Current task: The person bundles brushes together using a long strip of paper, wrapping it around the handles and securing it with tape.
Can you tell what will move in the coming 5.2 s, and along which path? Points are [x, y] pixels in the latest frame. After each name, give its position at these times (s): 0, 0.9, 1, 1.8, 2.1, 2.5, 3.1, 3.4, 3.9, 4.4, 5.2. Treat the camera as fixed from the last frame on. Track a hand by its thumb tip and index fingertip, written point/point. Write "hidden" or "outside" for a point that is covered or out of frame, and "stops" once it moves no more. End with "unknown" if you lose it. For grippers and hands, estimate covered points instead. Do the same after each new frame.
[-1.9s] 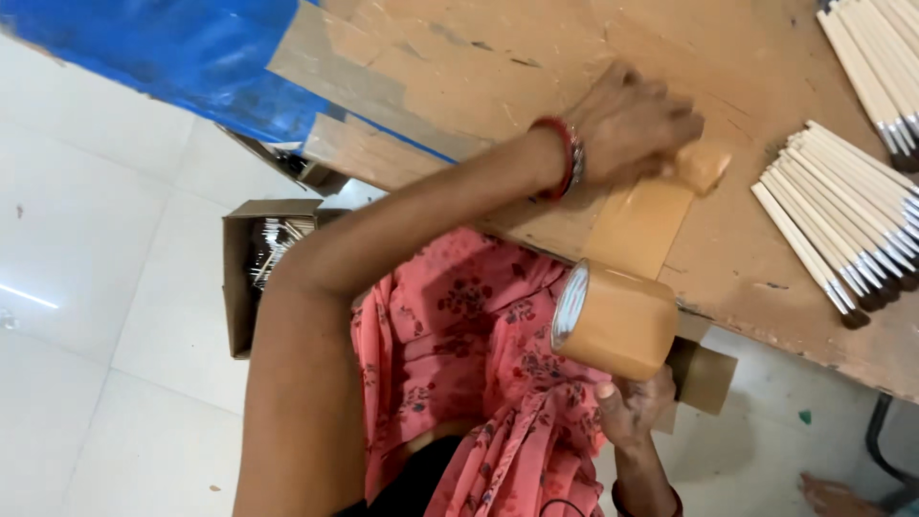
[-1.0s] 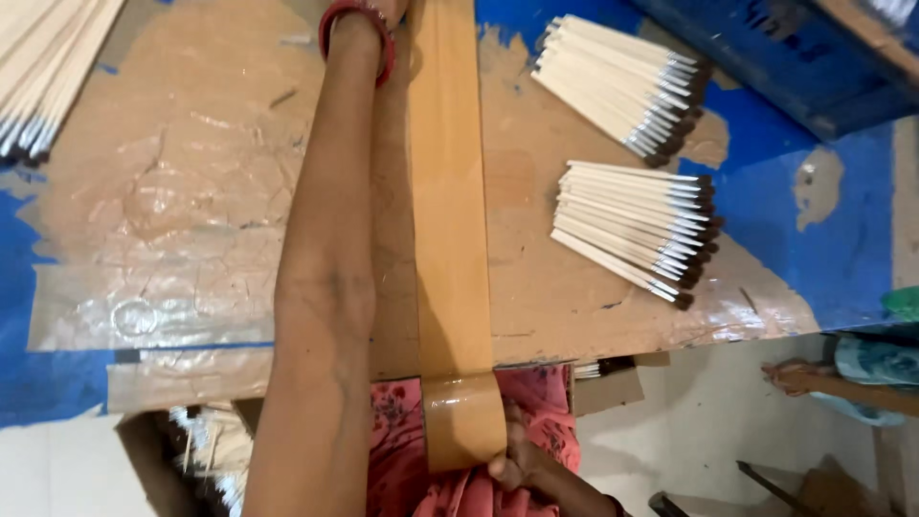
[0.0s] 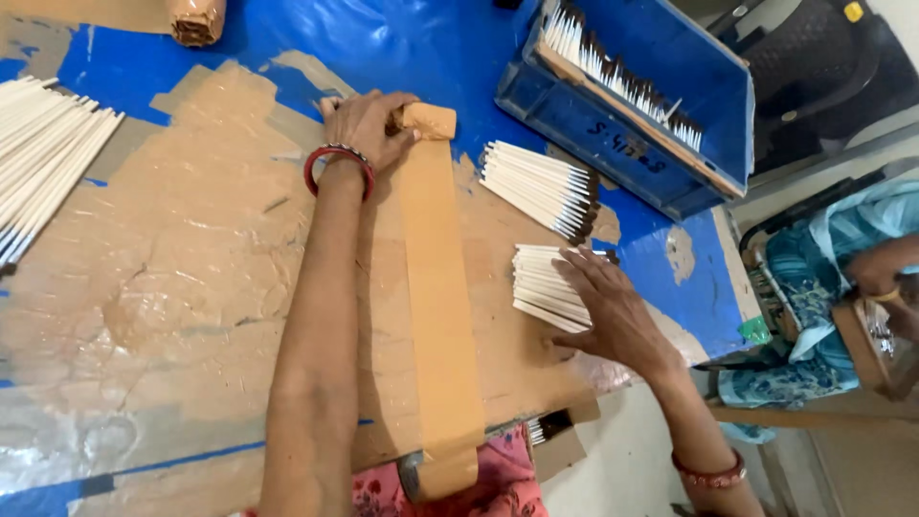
brown tape roll with unrolled strip: [438, 294] [451, 294] [451, 294] [458, 304] [455, 300] [462, 313] [457, 310] [457, 280] [451, 295] stops
bundle of wooden paintbrushes: [557, 284] [620, 305] [625, 264] [596, 364] [573, 323] [466, 224] [490, 219] [525, 310] [549, 403] [569, 268] [442, 171]
left hand: [416, 134]/[412, 101] [421, 143]/[418, 114] [420, 143]/[417, 113] [426, 146]/[426, 119] [419, 140]/[416, 124] [418, 147]/[418, 118] [417, 154]/[419, 124] [419, 145]/[421, 116] [421, 141]/[425, 117] [416, 148]/[418, 118] [404, 134]/[406, 104]
right hand: [549, 337]/[558, 261] [597, 314]/[557, 289] [602, 265]/[588, 260] [594, 435]/[594, 422] [560, 365]/[568, 358] [518, 186]/[537, 186] [479, 214]/[496, 207] [527, 344]/[536, 323] [603, 456]/[588, 451] [567, 314]/[583, 327] [480, 95]/[487, 89]

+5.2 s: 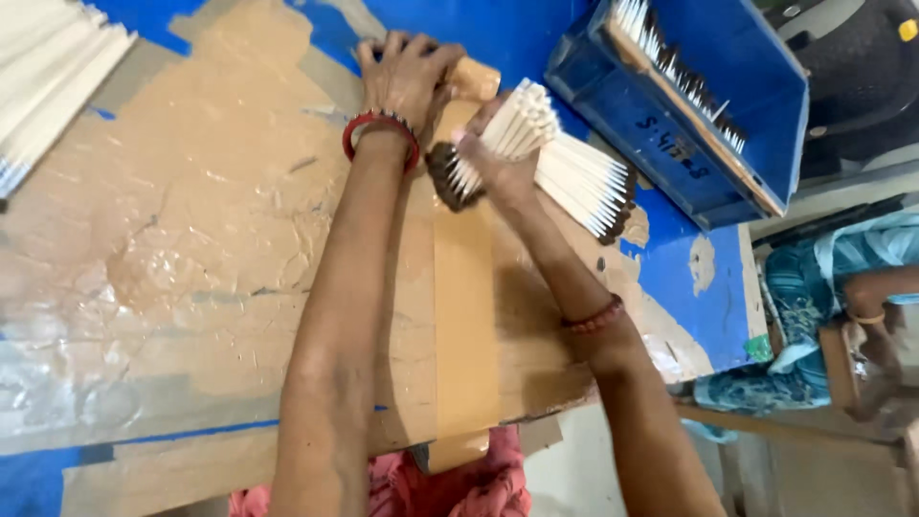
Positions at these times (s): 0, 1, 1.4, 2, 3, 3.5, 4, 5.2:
brown tape roll with unrolled strip: [464, 273] [457, 277] [461, 293] [469, 281] [467, 281] [463, 276] [455, 253] [457, 268]
bundle of wooden paintbrushes: [495, 144] [618, 197] [514, 220] [613, 469] [514, 168] [504, 171] [597, 472] [470, 102]
left hand: [451, 88]/[460, 53] [462, 93]/[474, 80] [478, 115]/[464, 105] [490, 134]/[469, 95] [479, 132]/[458, 92] [475, 113]/[449, 78] [467, 103]/[428, 84] [437, 87]/[439, 70]
right hand: [551, 58]/[559, 53] [550, 176]/[587, 174] [483, 205]/[514, 198] [633, 492]/[634, 504] [492, 136]/[515, 130] [481, 159]/[481, 154] [562, 485]/[604, 502] [423, 82]/[450, 86]

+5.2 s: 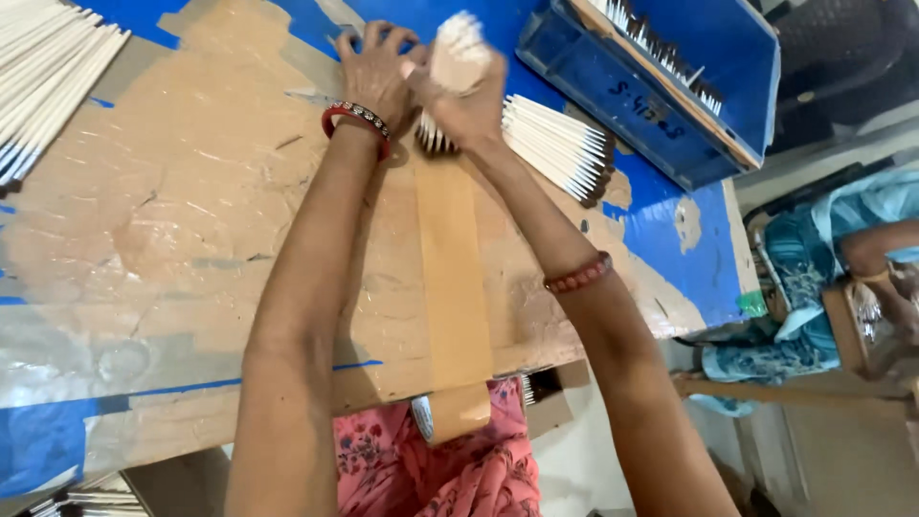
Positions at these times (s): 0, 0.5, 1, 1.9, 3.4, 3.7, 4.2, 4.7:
brown tape roll with unrolled strip: [451, 251] [442, 222] [428, 255] [450, 217] [452, 260] [438, 266] [434, 206] [420, 244]
bundle of wooden paintbrushes: [454, 83] [488, 349] [455, 246] [433, 404] [479, 138] [520, 243] [474, 395] [598, 286]
left hand: [421, 76]/[422, 60] [435, 71]/[413, 52] [439, 97]/[423, 62] [454, 73]/[436, 41] [460, 94]/[440, 59] [439, 78]/[423, 47] [431, 94]/[415, 65] [430, 104]/[406, 73]
right hand: [408, 66]/[434, 69] [464, 322]/[476, 318] [416, 249]/[435, 241] [415, 435]/[412, 418] [468, 70]/[482, 76] [449, 199]/[463, 195] [466, 420]/[461, 404] [586, 288]/[582, 277]

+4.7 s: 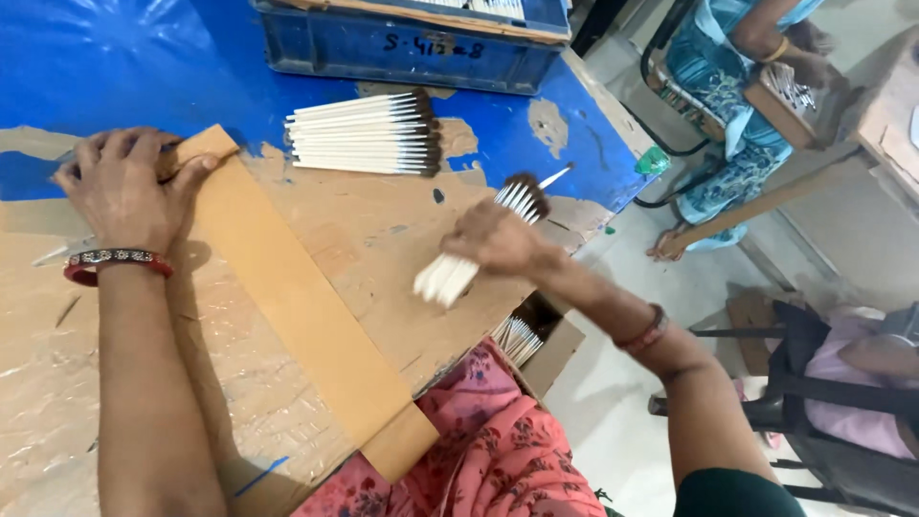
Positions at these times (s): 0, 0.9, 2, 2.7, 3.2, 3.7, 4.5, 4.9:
brown tape roll with unrolled strip: [299, 299] [307, 300] [326, 300] [339, 285] [328, 284] [339, 297] [335, 283] [310, 249]
bundle of wooden paintbrushes: [481, 240] [493, 183] stops
bundle of wooden paintbrushes: [365, 134] [365, 134] [376, 135] [239, 59] [204, 159] [215, 181] [361, 396] [313, 307]
left hand: [211, 167]/[169, 151] [205, 171]/[160, 158] [229, 152]/[185, 129] [236, 138]/[200, 120] [217, 142]/[182, 125] [216, 147]/[190, 127] [234, 142]/[198, 122] [235, 141]/[195, 119]
right hand: [465, 251]/[451, 246] [558, 115]/[562, 87] [370, 170]/[331, 94] [166, 26]/outside [150, 110]/[192, 114] [160, 145]/[194, 144] [364, 404]/[398, 391] [283, 313]/[320, 304]

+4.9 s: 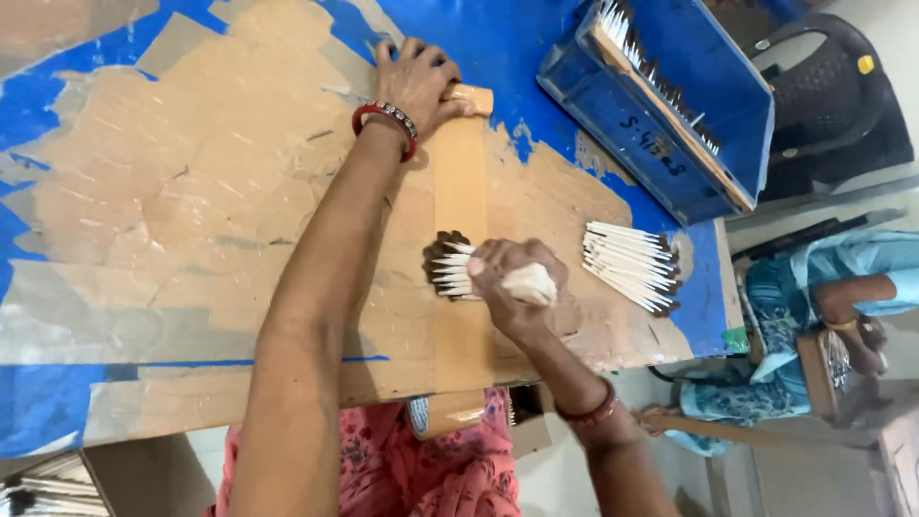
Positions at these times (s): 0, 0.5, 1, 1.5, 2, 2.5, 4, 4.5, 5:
brown tape roll with unrolled strip: [461, 223] [465, 262] [461, 257] [457, 253] [450, 248] [456, 263] [456, 288] [453, 260] [453, 253]
bundle of wooden paintbrushes: [491, 274] [500, 122] [488, 166] [532, 429] [520, 278] [487, 117] [482, 244] [518, 150] [514, 381]
left hand: [472, 111]/[453, 79] [473, 108]/[460, 81] [463, 104]/[451, 77] [459, 109]/[445, 80] [459, 106]/[443, 79] [456, 98]/[446, 70] [466, 105]/[450, 77] stops
right hand: [474, 266]/[503, 276] [463, 94]/[490, 109] [461, 168]/[473, 161] [527, 458]/[549, 452] [493, 294]/[487, 290] [468, 80]/[497, 82] [458, 209]/[494, 231] [500, 107]/[528, 117] [585, 399]/[558, 405]

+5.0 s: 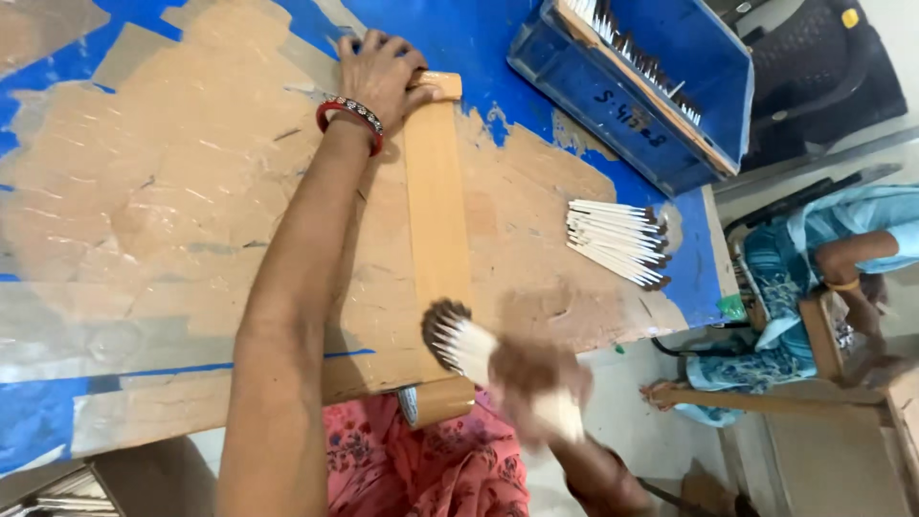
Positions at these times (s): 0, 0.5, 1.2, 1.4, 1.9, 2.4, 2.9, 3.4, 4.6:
brown tape roll with unrolled strip: [438, 244] [440, 244] [439, 251] [441, 256] [435, 244] [438, 240] [440, 253] [436, 267] [440, 257]
bundle of wooden paintbrushes: [503, 369] [489, 356] [450, 111] [460, 152] [497, 419] [499, 328] [468, 117] [483, 246] [477, 168]
right hand: [569, 381]/[545, 390] [492, 354]/[516, 372] [443, 79]/[458, 87] [453, 115]/[470, 123] [481, 459]/[522, 458] [493, 353]/[506, 354] [457, 77]/[476, 90] [460, 241]/[486, 248] [448, 147]/[453, 160]

